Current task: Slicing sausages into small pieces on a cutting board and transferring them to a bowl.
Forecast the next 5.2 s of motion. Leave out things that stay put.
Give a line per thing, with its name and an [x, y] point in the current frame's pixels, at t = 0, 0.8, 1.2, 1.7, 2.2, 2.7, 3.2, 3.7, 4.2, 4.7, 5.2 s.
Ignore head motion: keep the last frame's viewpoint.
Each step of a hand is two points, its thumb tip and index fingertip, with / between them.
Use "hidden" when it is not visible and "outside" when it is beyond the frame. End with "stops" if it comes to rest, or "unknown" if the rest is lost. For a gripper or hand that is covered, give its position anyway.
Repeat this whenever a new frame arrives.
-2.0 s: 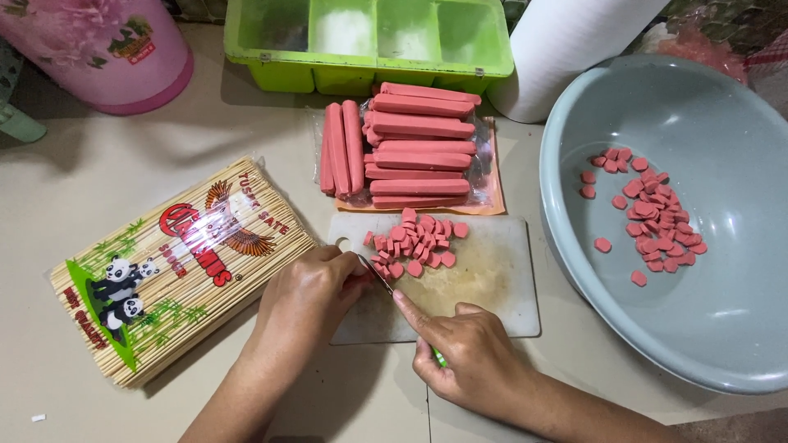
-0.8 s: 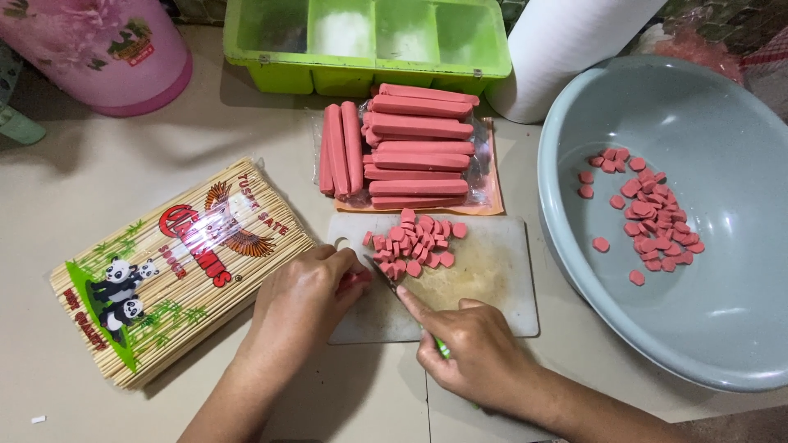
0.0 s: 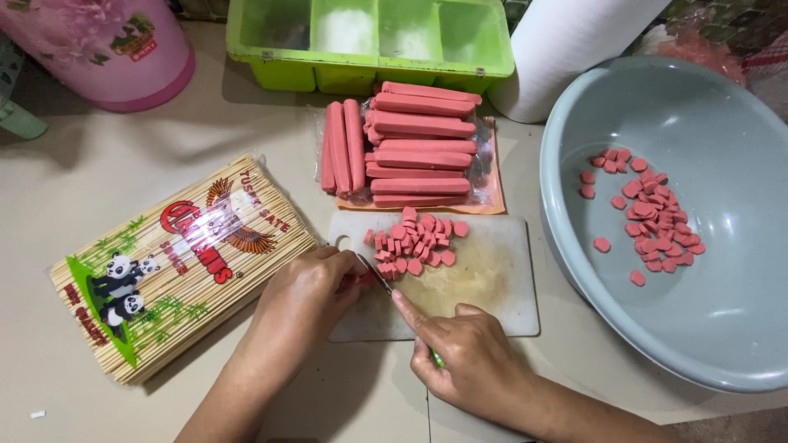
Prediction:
knife with green handle: [404, 308] [393, 302] [408, 306] [390, 301] [389, 298] [388, 301] [413, 301] [410, 315] [439, 313] [453, 279] [401, 284]
short pink sausage piece: [357, 279] [359, 278] [359, 279] [359, 278] [362, 275] [362, 276] [362, 279] [335, 257] [344, 257] [353, 268] [356, 258]
left hand: [363, 282]/[354, 282] [363, 288]/[354, 284] [369, 286]/[350, 286] [359, 291]/[346, 287] [363, 289]/[350, 286] [363, 288]/[347, 286] [363, 288]/[353, 285] [338, 266]/[328, 261] [344, 266]/[338, 261] [357, 278]/[348, 275] [361, 270]/[355, 265]
right hand: [424, 338]/[395, 291] [415, 335]/[383, 289] [421, 323]/[397, 276] [405, 332]/[379, 285] [408, 329]/[379, 281] [408, 330]/[378, 284] [420, 315]/[398, 267] [423, 336]/[392, 281] [456, 335]/[439, 310] [462, 295]/[467, 287] [406, 304]/[411, 283]

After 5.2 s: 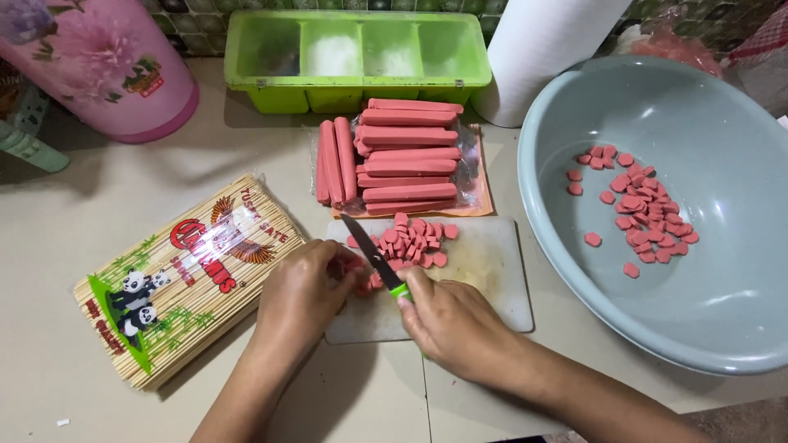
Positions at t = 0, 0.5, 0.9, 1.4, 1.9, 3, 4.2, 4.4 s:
knife with green handle: [395, 285] [388, 307] [397, 296] [383, 295] [391, 299] [389, 289] [390, 304] [389, 300]
short pink sausage piece: [352, 263] [338, 260] [331, 258] [353, 275] [360, 277] stops
left hand: [358, 274]/[351, 270] [340, 271]/[337, 265] [335, 267]/[334, 258] [355, 282]/[352, 280] [362, 285]/[362, 282] [355, 290]/[359, 282] [357, 289]/[347, 292] [360, 289]/[345, 289]
right hand: [400, 304]/[404, 284] [392, 327]/[380, 273] [404, 316]/[393, 265] [402, 324]/[374, 278] [408, 335]/[382, 285] [408, 314]/[377, 272] [401, 337]/[376, 289] [403, 330]/[377, 284]

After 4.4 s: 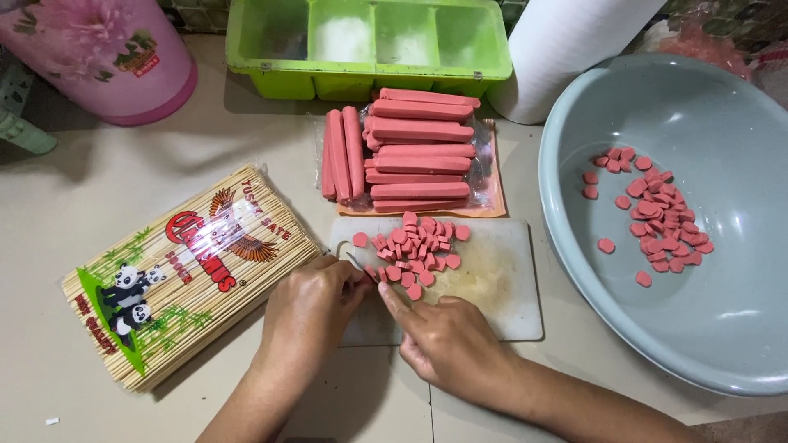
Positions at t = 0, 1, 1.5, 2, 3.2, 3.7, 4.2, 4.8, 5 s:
knife with green handle: [394, 303] [395, 306] [394, 306] [394, 305] [481, 268] [499, 258] [490, 261] [505, 242] [543, 206]
white plastic cutting board: [436, 281] [436, 281] [436, 281] [436, 281] [436, 281] [435, 290] [423, 292] [382, 277] [398, 245]
pile of pink sausage slices: [416, 252] [416, 252] [416, 252] [416, 252] [416, 252] [422, 259] [413, 262] [365, 235] [387, 188]
left hand: [363, 290]/[349, 289] [359, 285]/[347, 296] [356, 290]/[352, 286] [358, 286]/[353, 284] [341, 276]/[333, 261] [343, 307]/[331, 288] [327, 295]/[326, 280] [231, 276]/[232, 254] [256, 220]/[288, 201]
right hand: [408, 334]/[383, 286] [412, 338]/[385, 292] [410, 337]/[384, 291] [408, 335]/[382, 288] [480, 275]/[474, 279] [499, 260]/[503, 270] [487, 269]/[488, 267] [500, 255]/[502, 190] [539, 220]/[550, 149]

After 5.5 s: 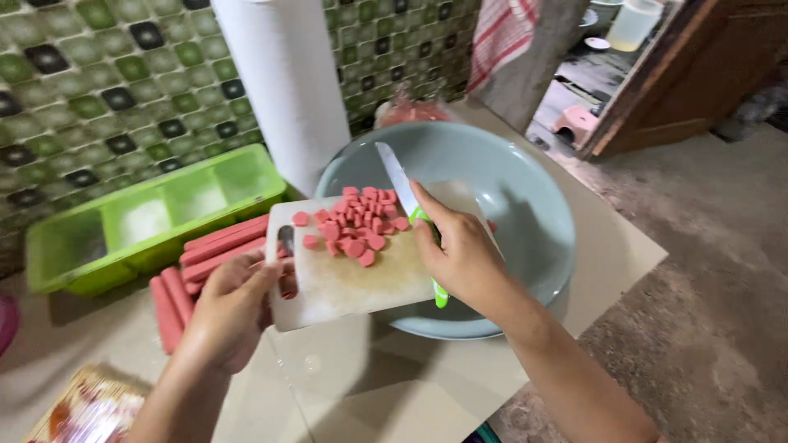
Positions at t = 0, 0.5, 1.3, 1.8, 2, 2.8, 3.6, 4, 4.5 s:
knife with green handle: [415, 215] [378, 258] [393, 245] [419, 226] [427, 221] [455, 209] [453, 212] [473, 201] [445, 205]
white plastic cutting board: [382, 256] [420, 236] [412, 238] [398, 241] [396, 242] [383, 245] [368, 239] [361, 235] [343, 248]
pile of pink sausage slices: [357, 224] [399, 206] [406, 201] [426, 194] [432, 188] hidden [433, 228] stops
left hand: [281, 262]/[295, 256] [337, 243]/[330, 232] [335, 244]/[325, 231] [330, 249]/[319, 235] [329, 249]/[318, 235] [315, 254]/[305, 240] [293, 254]/[282, 241] [278, 259]/[267, 242] [250, 273]/[242, 257]
right hand: [424, 227]/[412, 181] [385, 263]/[360, 230] [398, 244]/[380, 214] [426, 228]/[411, 199] [432, 222]/[420, 196] [459, 208]/[452, 187] [457, 214]/[449, 191] [473, 204]/[473, 174] [448, 208]/[441, 181]

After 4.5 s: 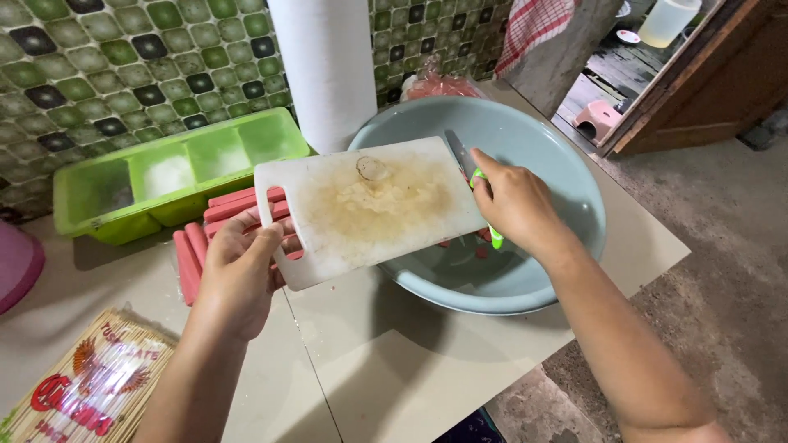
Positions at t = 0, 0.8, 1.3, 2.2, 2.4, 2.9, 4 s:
knife with green handle: [475, 180] [318, 294] [328, 292] [326, 304] [329, 302] [328, 308] [319, 304]
white plastic cutting board: [372, 210] [257, 359] [303, 335] [309, 341] stops
pack of bamboo skewers: [86, 394] [86, 394] [86, 394] [86, 394] [86, 394] [46, 432] [77, 396]
left hand: [278, 225]/[270, 210] [137, 430]/[134, 408] [210, 375]/[217, 361] [210, 352]/[178, 362] [184, 403]/[143, 353] [165, 395]/[116, 336] [209, 279]/[168, 283]
right hand: [479, 183]/[474, 155] [331, 308]/[306, 266] [339, 302]/[317, 273] [336, 313]/[315, 287] [339, 311]/[318, 285] [339, 318]/[316, 291] [329, 310]/[308, 289]

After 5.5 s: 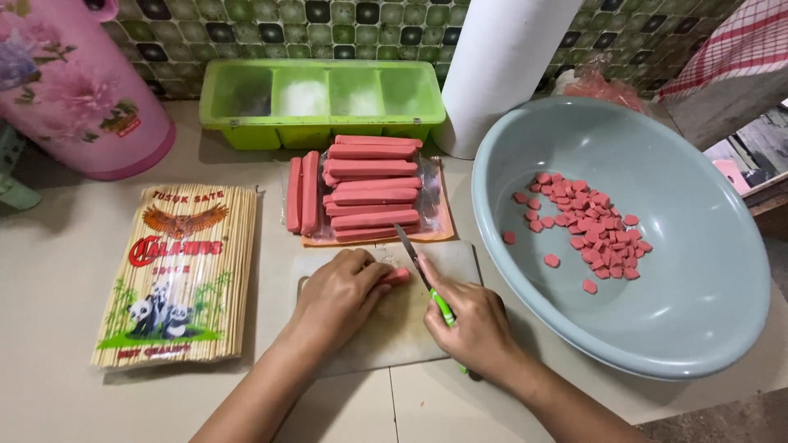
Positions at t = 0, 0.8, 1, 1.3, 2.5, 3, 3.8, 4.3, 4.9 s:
knife with green handle: [432, 293] [407, 292] [408, 293] [408, 292] [403, 291] [402, 292] [409, 306] [413, 308] [407, 304]
long pink sausage: [384, 279] [356, 259] [359, 256] [359, 257] [359, 260] [358, 263] [359, 262] [360, 268] [360, 269]
left hand: [393, 281]/[386, 270] [361, 269]/[364, 249] [361, 264]/[365, 246] [360, 264]/[362, 251] [361, 267]/[362, 256] [364, 266]/[364, 257] [366, 268]/[365, 260] [368, 271]/[365, 263] [367, 271]/[361, 266]
right hand: [435, 302]/[420, 255] [419, 314]/[396, 270] [421, 314]/[396, 270] [420, 313]/[397, 270] [414, 313]/[392, 269] [415, 313]/[390, 270] [418, 325]/[396, 280] [423, 321]/[400, 276] [418, 325]/[393, 279]

